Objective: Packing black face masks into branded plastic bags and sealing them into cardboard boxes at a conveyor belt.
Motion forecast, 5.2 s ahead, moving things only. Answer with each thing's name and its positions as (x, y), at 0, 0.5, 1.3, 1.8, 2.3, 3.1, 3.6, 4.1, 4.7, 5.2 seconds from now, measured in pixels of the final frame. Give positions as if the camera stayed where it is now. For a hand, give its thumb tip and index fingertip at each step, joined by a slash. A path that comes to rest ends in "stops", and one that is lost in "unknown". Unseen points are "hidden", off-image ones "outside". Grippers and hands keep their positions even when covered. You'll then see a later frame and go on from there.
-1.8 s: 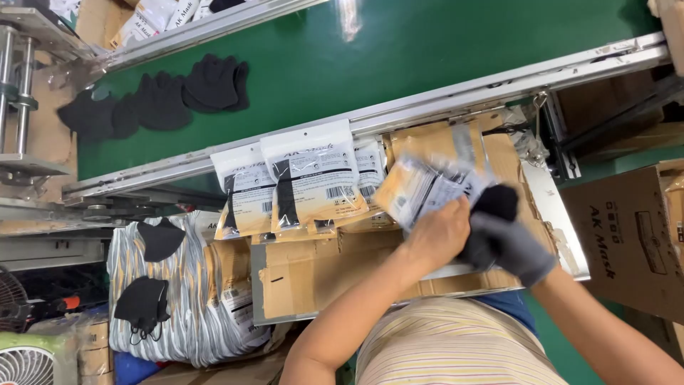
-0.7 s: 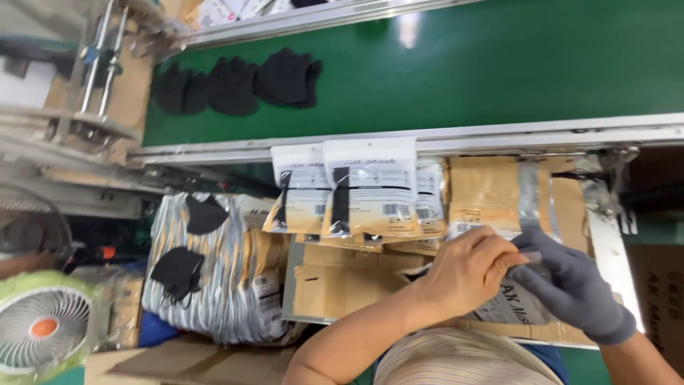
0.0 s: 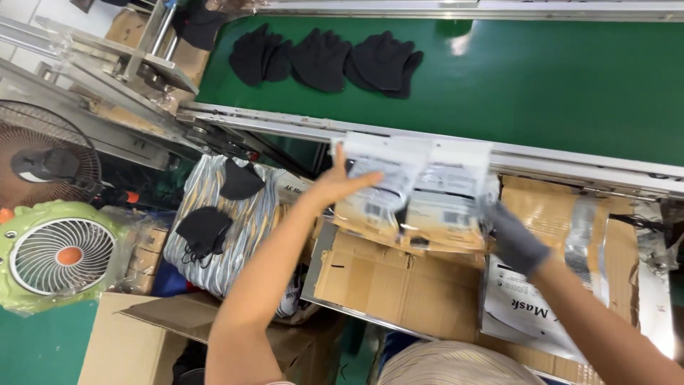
bunch of black masks: (383, 64) (383, 64) (383, 64) (435, 43) (679, 212) (668, 160) (677, 150) outside outside (679, 226)
small pile of black masks: (259, 56) (259, 56) (259, 56) (259, 56) (259, 56) (259, 56) (259, 56) (345, 51) (683, 180) (601, 230)
left hand: (378, 173)/(330, 145) (392, 180)/(342, 142) (345, 85)/(349, 72) (410, 91)/(418, 68) (626, 245)/(591, 190) (389, 109)/(387, 108) (300, 87)/(300, 70) (360, 97)/(362, 58) (594, 186)/(555, 140) (521, 267)/(557, 177)
right hand: (476, 223)/(467, 207) (467, 209)/(479, 186) (641, 164)/(661, 162) (640, 159)/(660, 160) (621, 244)/(650, 223) (647, 166)/(632, 152) unknown

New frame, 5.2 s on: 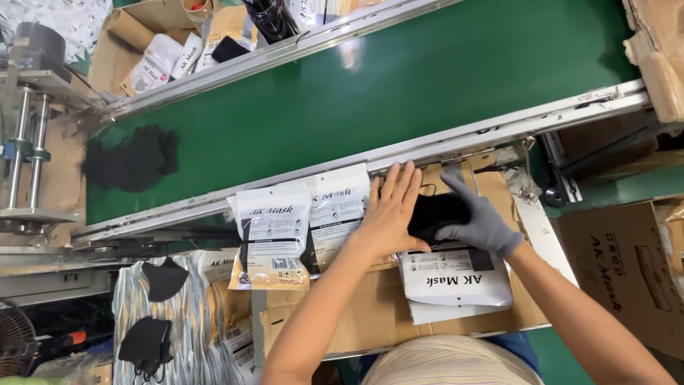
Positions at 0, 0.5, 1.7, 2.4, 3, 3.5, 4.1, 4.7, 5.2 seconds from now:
white and tan AK Mask bag: (273, 235) (273, 235) (273, 235) (273, 235) (273, 235) (273, 235) (273, 235) (281, 233) (286, 226)
white and tan AK Mask bag: (454, 262) (454, 262) (436, 232) (456, 265) (462, 338) (460, 303) (417, 217) (342, 218) (358, 221)
stack of filled mask bags: (329, 222) (329, 222) (329, 222) (329, 222) (329, 222) (329, 222) (329, 222) (322, 239) (328, 230)
bunch of black masks: (436, 216) (445, 216) (487, 274) (480, 276) hidden hidden hidden hidden hidden
small pile of black masks: (436, 216) (445, 216) (492, 278) (497, 282) hidden hidden hidden hidden hidden
left hand: (429, 255)/(421, 167) (429, 238)/(425, 180) (443, 247)/(445, 243) (486, 280)/(490, 250) (503, 319)/(510, 322) (448, 255)/(451, 253) (262, 227)/(228, 217) (281, 237)/(272, 222) unknown
right hand: (435, 235)/(442, 172) (440, 248)/(436, 214) (498, 282)/(485, 259) (482, 280)/(472, 269) (459, 338)/(448, 330) (488, 312)/(491, 310) (433, 212)/(429, 212) (357, 207)/(390, 189) (358, 222)/(387, 198)

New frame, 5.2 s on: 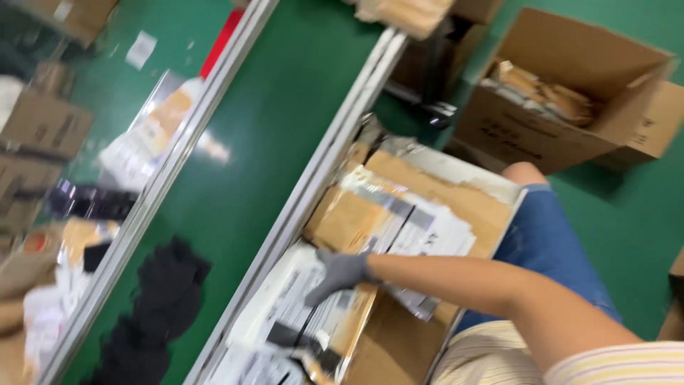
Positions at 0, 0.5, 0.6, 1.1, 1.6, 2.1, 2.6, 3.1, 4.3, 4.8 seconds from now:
white and tan AK Mask bag: (256, 372) (294, 156) (389, 100) (531, 107) (518, 88) (514, 101) (510, 102) (510, 102) (510, 102) hidden
white and tan AK Mask bag: (305, 310) (402, 156) (505, 102) (587, 126) (597, 104) (588, 108) (585, 115) (585, 115) (585, 115) hidden
stack of filled mask bags: (294, 337) (345, 169) (432, 125) (547, 127) (543, 113) (540, 119) (538, 122) (538, 122) (538, 122) hidden
white paper slip: hidden hidden hidden hidden hidden hidden hidden outside (580, 92) hidden
right hand: (312, 305)/(323, 255) (434, 182)/(401, 151) (534, 118)/(496, 95) (576, 127)/(582, 132) (546, 132)/(566, 86) (534, 151)/(546, 103) (527, 149)/(545, 95) (526, 157)/(542, 106) (591, 179)/(604, 150) (462, 129)/(464, 106)

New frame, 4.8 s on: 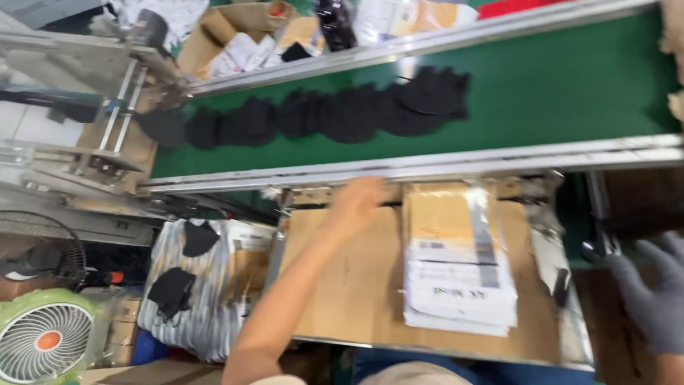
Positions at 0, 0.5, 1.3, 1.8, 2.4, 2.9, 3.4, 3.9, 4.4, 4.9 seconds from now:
bunch of black masks: (422, 102) (422, 102) (363, 100) (365, 123) (440, 201) (419, 221) (430, 217) (426, 235) (452, 246) (467, 284)
white and tan AK Mask bag: (457, 257) (457, 257) (457, 257) (457, 257) (457, 257) (457, 257) (457, 257) (457, 257) (457, 257) (423, 234)
left hand: (380, 195)/(381, 185) (288, 145)/(271, 109) (345, 134)/(338, 102) (326, 135)/(321, 111) (422, 230)/(394, 161) (423, 256)/(417, 180) (421, 245)/(421, 187) (418, 242)/(424, 202) (447, 302)/(448, 291) (438, 244)/(438, 246)

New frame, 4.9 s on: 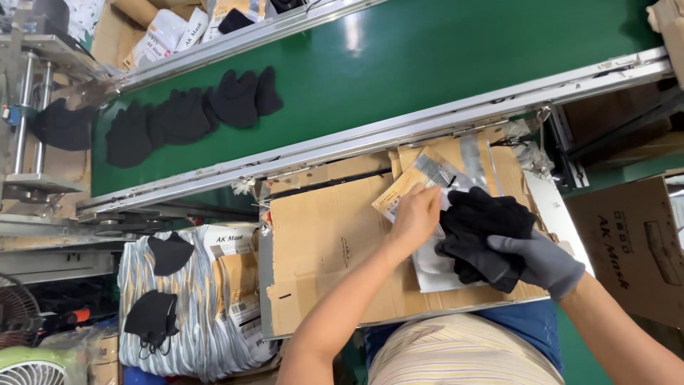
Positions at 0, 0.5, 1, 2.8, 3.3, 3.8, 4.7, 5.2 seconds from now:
white and tan AK Mask bag: (422, 192) (424, 194) (422, 215) (319, 216) stops
bunch of black masks: (242, 97) (242, 97) (242, 97) (242, 97) (242, 97) (242, 97) (371, 87) (448, 173)
left hand: (441, 200)/(440, 202) (460, 221)/(463, 199) (466, 242)/(464, 211) (197, 144)/(172, 114) (203, 113)/(192, 88) (236, 100)/(227, 81) (394, 132)/(371, 90) (436, 225)/(420, 139)
right hand: (494, 238)/(483, 225) (472, 240)/(463, 223) (466, 240)/(454, 236) unknown

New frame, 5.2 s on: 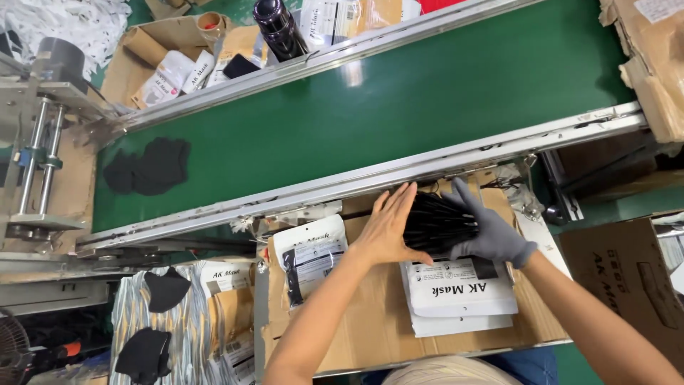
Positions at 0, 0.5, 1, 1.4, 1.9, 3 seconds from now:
bunch of black masks: (438, 222) (428, 222) (463, 205) (460, 224) (492, 262) hidden
white and tan AK Mask bag: (457, 269) (457, 269) (457, 269) (458, 258) (435, 226) (408, 285)
left hand: (430, 266)/(413, 183) (421, 244)/(412, 180) (449, 280)/(447, 246) (455, 292)/(462, 274) (452, 249)/(453, 241) (407, 249)/(406, 248)
right hand: (445, 252)/(451, 178) (431, 244)/(430, 202) (466, 230)/(457, 195) (475, 248)/(458, 209) (487, 269)/(482, 255) (435, 267)/(439, 241)

